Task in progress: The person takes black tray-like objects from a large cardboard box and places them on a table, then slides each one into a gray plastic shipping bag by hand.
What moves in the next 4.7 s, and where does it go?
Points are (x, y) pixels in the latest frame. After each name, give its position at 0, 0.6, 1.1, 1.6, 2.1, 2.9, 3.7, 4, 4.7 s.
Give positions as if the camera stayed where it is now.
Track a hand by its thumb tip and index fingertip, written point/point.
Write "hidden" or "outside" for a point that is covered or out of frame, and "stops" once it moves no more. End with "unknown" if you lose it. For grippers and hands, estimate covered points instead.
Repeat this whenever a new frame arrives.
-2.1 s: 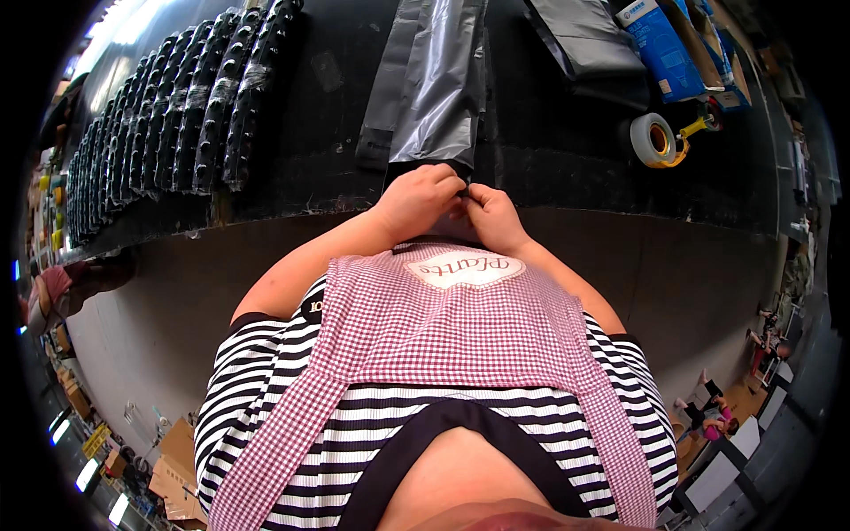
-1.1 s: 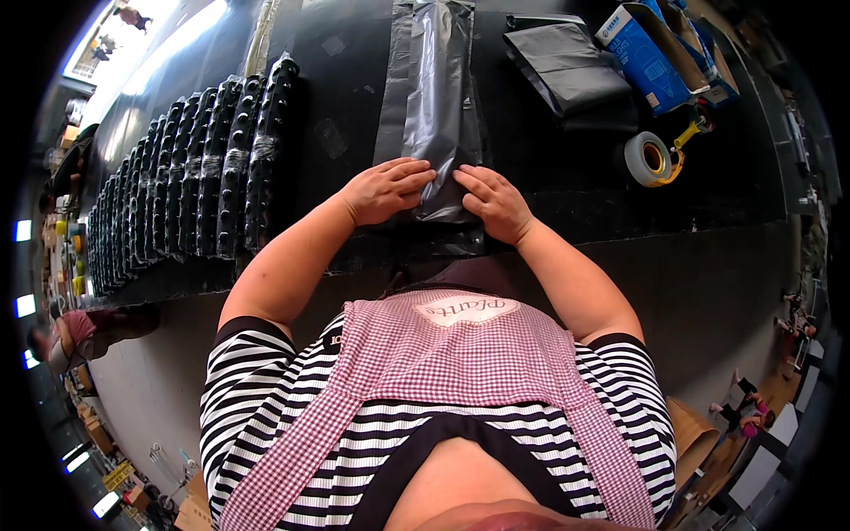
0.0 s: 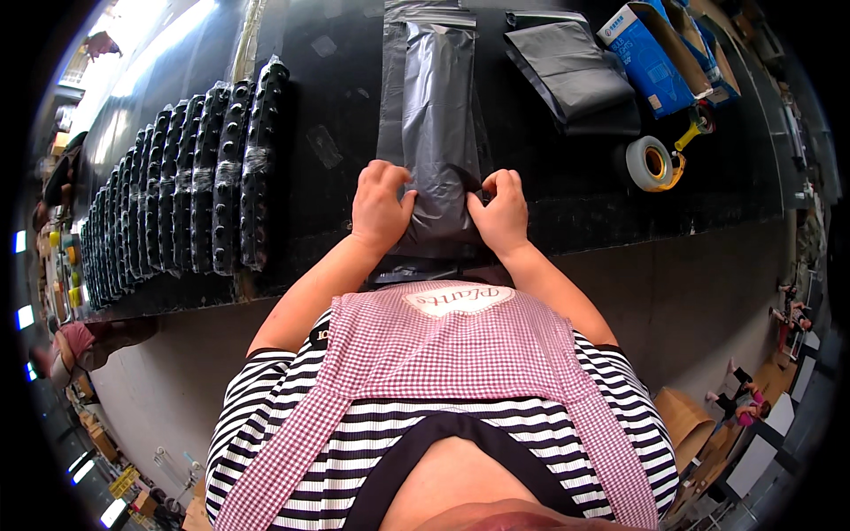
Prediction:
gray plastic shipping bag: (441, 133) (444, 102) (366, 112) (328, 112) stops
gray plastic shipping bag: (390, 119) (390, 119) (390, 119) (390, 119) (407, 157) (434, 100) (460, 150) (457, 169) (438, 179)
wrapped black tray bundle: (260, 162) (260, 162) (269, 144) (358, 119) (494, 270) (483, 268) (460, 261) hidden hidden
left hand: (410, 191)/(407, 182) (426, 203)/(416, 149) (282, 206)/(242, 176) (365, 211)/(341, 150) (399, 252)/(406, 241) (451, 165)/(454, 159) (424, 244)/(432, 243) (429, 247)/(433, 244) (394, 255)/(385, 241)
right hand: (475, 190)/(483, 189) (431, 179)/(475, 129) (356, 150)/(386, 89) (360, 174)/(388, 103) (495, 356)/(527, 273) (471, 332)/(507, 285) (487, 262)/(481, 256) (469, 263)/(460, 260) (461, 278)/(459, 281)

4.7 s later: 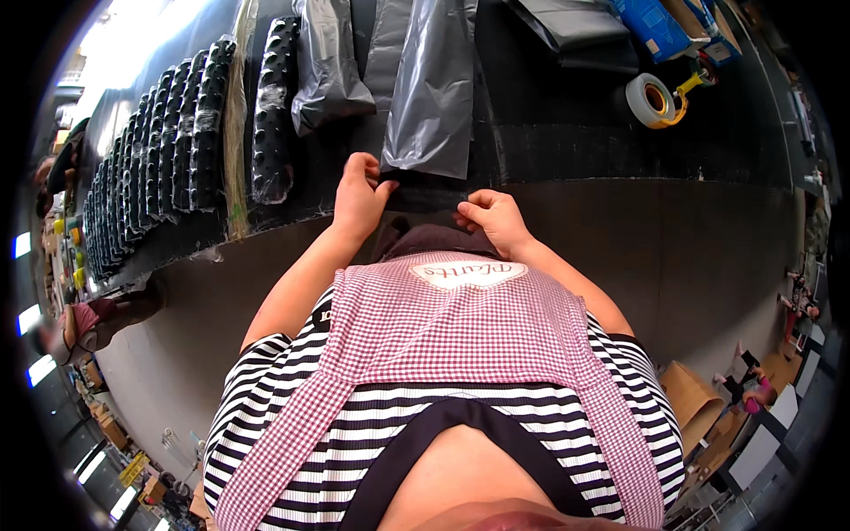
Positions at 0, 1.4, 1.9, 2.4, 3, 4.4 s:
gray plastic shipping bag: (433, 86) (443, 46) (445, 64) (450, 52) (357, 34) (300, 53)
gray plastic shipping bag: (385, 60) (385, 60) (385, 60) (385, 60) (385, 60) (439, 46)
wrapped black tray bundle: (272, 106) (272, 106) (272, 106) (272, 106) (243, 112) (487, 209)
left hand: (392, 180)/(382, 164) (400, 134)/(402, 125) (412, 118)/(399, 137) (404, 128)/(406, 115) (258, 135)/(234, 107) (440, 134)/(443, 128)
right hand: (461, 203)/(460, 208) (463, 138)/(460, 137) (477, 127)/(486, 145) (427, 98)/(481, 68) (342, 73)/(373, 17) (506, 298)/(527, 236)

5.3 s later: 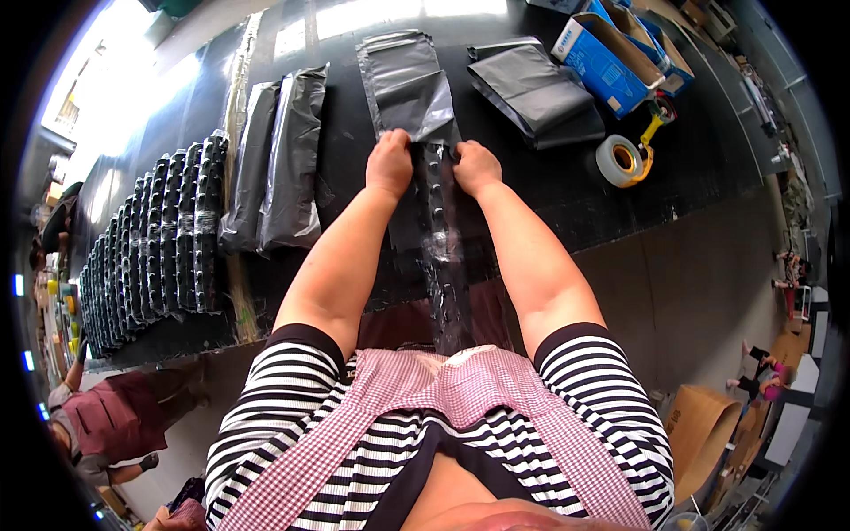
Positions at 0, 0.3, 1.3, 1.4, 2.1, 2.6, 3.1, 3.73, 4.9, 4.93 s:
gray plastic shipping bag: (412, 96) (431, 150) (441, 167) (439, 149) (446, 197) (443, 183) (439, 173) (434, 152) (340, 138) (331, 143)
wrapped black tray bundle: (442, 246) (448, 287) hidden hidden hidden hidden hidden hidden hidden hidden
left hand: (403, 147)/(404, 141) (413, 262)/(418, 258) (432, 272)/(435, 267) (427, 251)/(428, 246) (443, 308)/(439, 301) (412, 331)/(411, 330) (405, 268)/(415, 256) (412, 194)/(403, 222) (225, 275)/(196, 246) (228, 277)/(196, 246)
right hand: (453, 164)/(456, 155) (476, 274)/(472, 267) (454, 273)/(443, 268) (453, 258)/(442, 254) (478, 299)/(474, 308) (486, 297)/(486, 305) (483, 251)/(480, 247) (470, 189)/(475, 209) (346, 170)/(368, 131) (339, 170)/(363, 131)

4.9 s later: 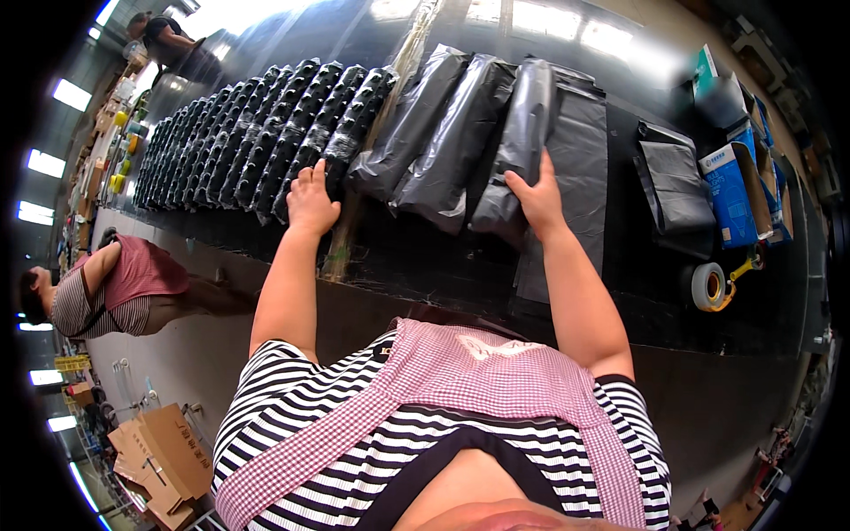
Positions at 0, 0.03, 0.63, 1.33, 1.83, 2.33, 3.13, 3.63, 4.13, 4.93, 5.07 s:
gray plastic shipping bag: (519, 146) (508, 145) (498, 148) stops
gray plastic shipping bag: (579, 179) (579, 179) (579, 179) (580, 199) (577, 121) (577, 145) (576, 206) (575, 227) (571, 216) (578, 198) (583, 188)
wrapped black tray bundle: (344, 143) (343, 142) (533, 182) (561, 351) (562, 279) (537, 276) hidden hidden hidden hidden hidden
left hand: (334, 200)/(320, 159) (335, 204)/(320, 159) (504, 284)/(498, 205) (547, 268)/(547, 269) (560, 169)/(563, 166) (537, 192)/(544, 189) (529, 293)/(519, 251) (542, 339)/(547, 328) (439, 341)/(434, 339) (520, 278)/(532, 274) (530, 262)/(532, 256)
right hand: (510, 177)/(540, 153) (502, 173)/(534, 149) (520, 250)/(555, 198) (542, 422)/(581, 384) (540, 305)/(580, 274) (577, 224)/(576, 220) (549, 325)/(547, 329) (549, 337)/(548, 341) (561, 344)/(562, 344) (575, 298)/(573, 295) (576, 283)/(569, 276)

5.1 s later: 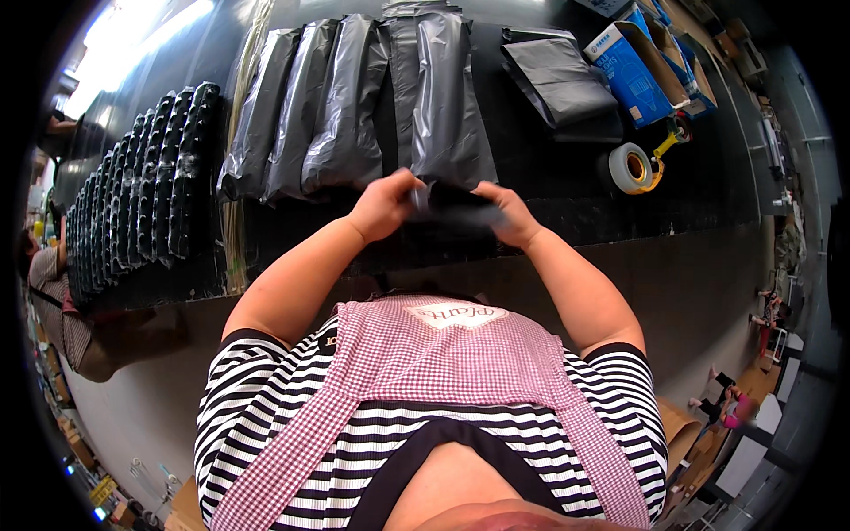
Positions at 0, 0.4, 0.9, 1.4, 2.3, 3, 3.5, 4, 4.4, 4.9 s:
gray plastic shipping bag: (258, 113) (258, 113) (258, 113) (259, 99) (232, 153) stops
gray plastic shipping bag: (445, 109) (440, 137) (440, 128) (424, 99) (349, 115) stops
gray plastic shipping bag: (402, 100) (402, 100) (402, 100) (402, 100) (402, 100) (435, 137) (447, 150) (442, 115) (416, 65) (429, 159)
wrapped black tray bundle: (187, 167) (187, 167) (187, 167) (187, 167) (188, 148) (536, 260) (518, 309) (498, 287) (450, 246) (444, 301)
left hand: (414, 202)/(414, 196) (410, 199)/(405, 205) (407, 185)/(398, 177) (262, 143)/(247, 126) (198, 186)/(174, 155) (438, 252)/(441, 241) (427, 251)/(430, 241) (435, 187)/(438, 188) (426, 136)/(429, 134) (403, 277)/(404, 276)
right hand: (472, 207)/(463, 203) (471, 194)/(466, 214) (455, 188)/(463, 163) (412, 136)/(448, 101) (394, 172)/(403, 140) (526, 300)/(540, 250) (522, 377)/(533, 316) (498, 338)/(516, 285) (467, 236)/(483, 210) (466, 299)/(455, 287)

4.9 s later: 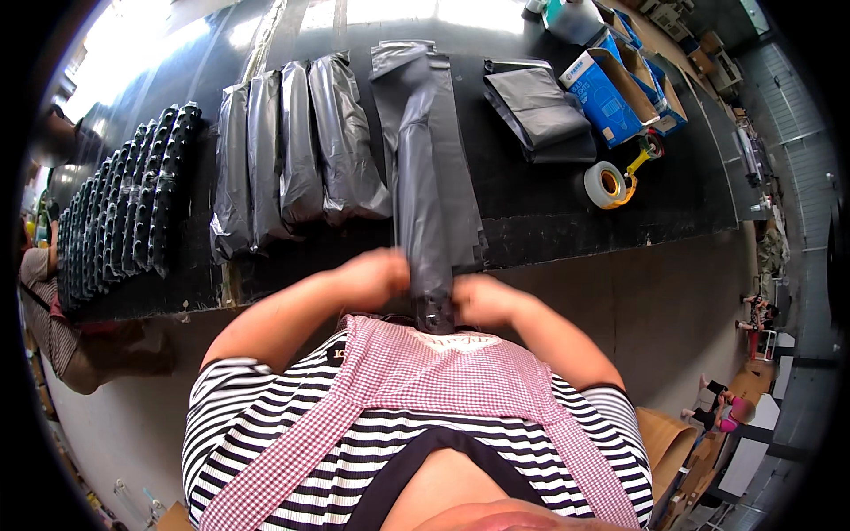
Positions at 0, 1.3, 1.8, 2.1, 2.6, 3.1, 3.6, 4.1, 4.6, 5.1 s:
gray plastic shipping bag: (231, 170) (231, 170) (231, 170) (231, 170) (231, 170) (231, 170) (231, 170) (235, 159) (202, 178) (200, 177)
gray plastic shipping bag: (266, 159) (266, 159) (266, 159) (266, 159) (266, 159) (266, 159) (266, 159) (267, 156) (228, 170) (227, 170)
gray plastic shipping bag: (300, 143) (300, 143) (300, 143) (300, 143) (300, 143) (300, 143) (300, 143) (302, 144) (258, 159) (259, 158)
gray plastic shipping bag: (345, 138) (345, 138) (345, 138) (345, 138) (345, 138) (345, 138) (345, 138) (341, 136) (292, 154) (287, 149)
gray plastic shipping bag: (420, 179) (421, 196) (423, 190) (421, 186) (428, 170) (428, 156) (434, 149) (378, 116) (321, 132) (330, 138)
wrapped black tray bundle: (170, 186) (170, 186) (170, 186) (170, 186) (170, 186) (170, 186) (170, 186) (170, 186) (170, 186) (173, 167)
left hand: (394, 292)/(395, 291) (440, 311)/(440, 300) (389, 297)/(389, 298) (286, 345)/(292, 331) (386, 258)/(398, 249) (399, 211)/(378, 236) (415, 223)/(403, 220) (254, 203)/(226, 171) (204, 213)/(189, 187) (173, 191)/(162, 162)
right hand: (455, 314)/(443, 303) (446, 306)/(444, 305) (449, 308)/(448, 307) (475, 281)/(474, 270) (455, 265)/(449, 262) (456, 224)/(458, 241) (409, 202)/(459, 167) (372, 164)/(381, 116) (307, 191)/(317, 142) (399, 217)/(402, 195)

